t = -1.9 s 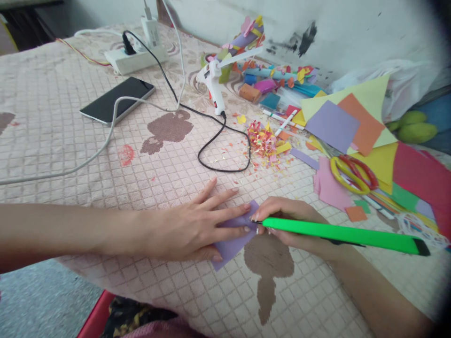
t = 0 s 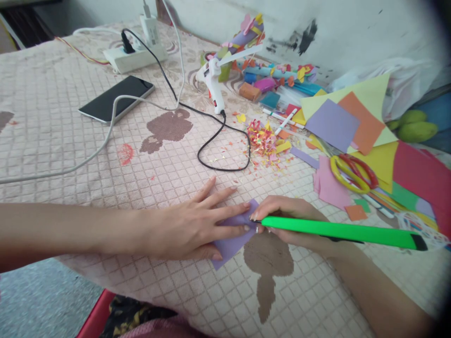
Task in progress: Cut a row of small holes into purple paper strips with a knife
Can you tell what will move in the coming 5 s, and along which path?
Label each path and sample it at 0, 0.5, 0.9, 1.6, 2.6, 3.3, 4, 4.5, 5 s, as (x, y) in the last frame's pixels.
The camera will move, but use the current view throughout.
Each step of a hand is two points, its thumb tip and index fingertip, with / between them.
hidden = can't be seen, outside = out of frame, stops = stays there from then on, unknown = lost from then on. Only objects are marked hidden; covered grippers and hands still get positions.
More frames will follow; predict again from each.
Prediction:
green utility knife: (337, 231) (341, 234) (343, 243) (344, 243) (336, 221) (347, 220) (368, 223) (368, 217) (370, 214)
left hand: (218, 252)/(253, 233) (218, 252)/(253, 233) (217, 256)/(252, 233) (218, 257)/(253, 234) (240, 239)/(245, 227) (247, 206)/(251, 206) (253, 171)/(255, 152) (243, 160)/(245, 144) (250, 179)/(255, 163)
right hand: (263, 228)/(255, 221) (267, 227)/(256, 224) (264, 230)/(255, 224) (264, 227)/(256, 222) (276, 200)/(274, 195) (291, 195)/(290, 191) (310, 193)/(310, 187) (315, 187)/(315, 182) (318, 185)/(316, 180)

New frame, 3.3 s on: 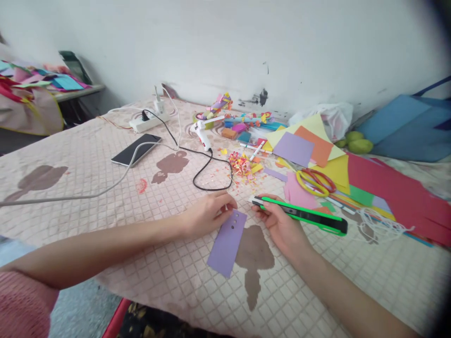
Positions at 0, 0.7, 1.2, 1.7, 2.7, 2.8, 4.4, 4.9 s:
green utility knife: (300, 213) (315, 214) (314, 209) (314, 206) (316, 210) (315, 210) (306, 216) (306, 221)
left hand: (231, 214)/(235, 214) (226, 185)/(227, 173) (223, 180)/(225, 169) (230, 193)/(233, 182) (228, 209)/(228, 214) (228, 212)/(224, 219) unknown
right hand: (261, 201)/(261, 199) (275, 198)/(275, 194) (276, 193)/(278, 190) (277, 192)/(278, 188) (277, 195)/(278, 192) (276, 196)/(277, 192) (266, 205)/(264, 200) (262, 209)/(260, 204)

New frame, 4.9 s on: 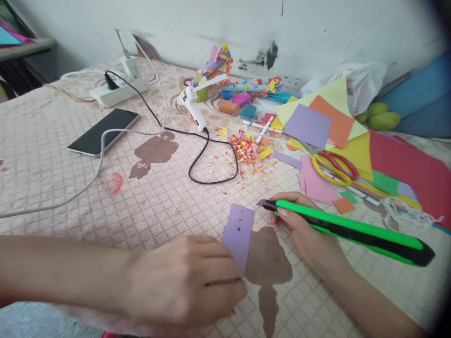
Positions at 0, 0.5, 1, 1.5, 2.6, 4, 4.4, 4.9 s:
green utility knife: (340, 228) (328, 254) (331, 249) (336, 245) (330, 264) (328, 253) (326, 249) (329, 238)
left hand: outside/(226, 334) (228, 299)/(241, 288) (228, 302)/(244, 284) (228, 306)/(247, 280) (229, 295)/(232, 285) (230, 285)/(241, 264) (232, 247)/(239, 234) (242, 237)/(247, 215)
right hand: (276, 208)/(273, 201) (263, 226)/(258, 222) (265, 222)/(261, 215) (268, 215)/(265, 208) (260, 235)/(251, 232) (258, 226)/(252, 221) (260, 224)/(254, 222) (258, 221)/(252, 216)

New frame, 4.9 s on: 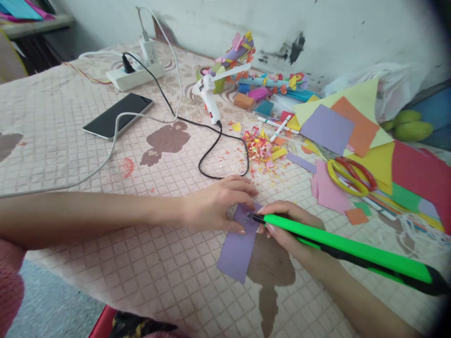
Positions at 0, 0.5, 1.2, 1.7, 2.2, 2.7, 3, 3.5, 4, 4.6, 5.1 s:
green utility knife: (342, 248) (337, 246) (337, 250) (336, 257) (338, 262) (338, 264) (338, 264) (338, 277) (341, 268) (342, 281) (341, 287)
left hand: (247, 234)/(254, 214) (245, 235)/(255, 213) (244, 234)/(257, 213) (245, 231)/(259, 220) (248, 235)/(259, 218) (247, 233)/(258, 217) (246, 233)/(257, 216) (248, 234)/(261, 215) (246, 240)/(265, 210) (242, 241)/(263, 211) (246, 245)/(266, 212)
right hand: (266, 221)/(260, 215) (262, 223)/(258, 218) (261, 225)/(256, 220) (266, 224)/(258, 223) (267, 227)/(262, 223) (267, 225)/(261, 224) (268, 226)/(259, 223) (267, 228)/(257, 225) (265, 229)/(259, 225) (264, 234)/(258, 227) (266, 234)/(259, 230)

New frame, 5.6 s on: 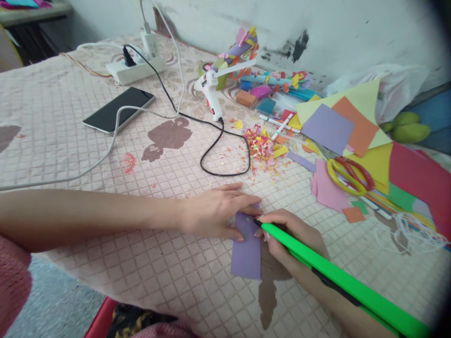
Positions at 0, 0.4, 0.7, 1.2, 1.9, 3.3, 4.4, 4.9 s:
purple paper strip with holes: (247, 242) (248, 242) (249, 242) (250, 242) (254, 244) (256, 244) (258, 244) (260, 243)
left hand: (244, 241)/(265, 206) (243, 241)/(264, 210) (243, 239)/(262, 210) (245, 241)/(259, 208) (249, 237)/(264, 211) (248, 238)/(258, 217) (251, 233)/(260, 217) (257, 234)/(261, 215)

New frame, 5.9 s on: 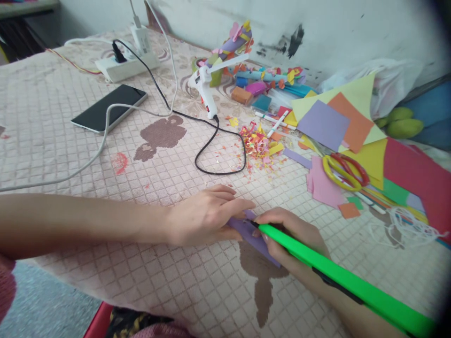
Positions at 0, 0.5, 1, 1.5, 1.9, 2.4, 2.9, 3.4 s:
green utility knife: (340, 276) (338, 275) (337, 273) (339, 274) (341, 276) (342, 270) stops
left hand: (250, 237)/(258, 211) (244, 231)/(262, 208) (243, 232)/(259, 207) (248, 232)/(256, 213) (245, 230)/(253, 211) (245, 230)/(253, 206) (243, 234)/(254, 204) (243, 226)/(254, 207)

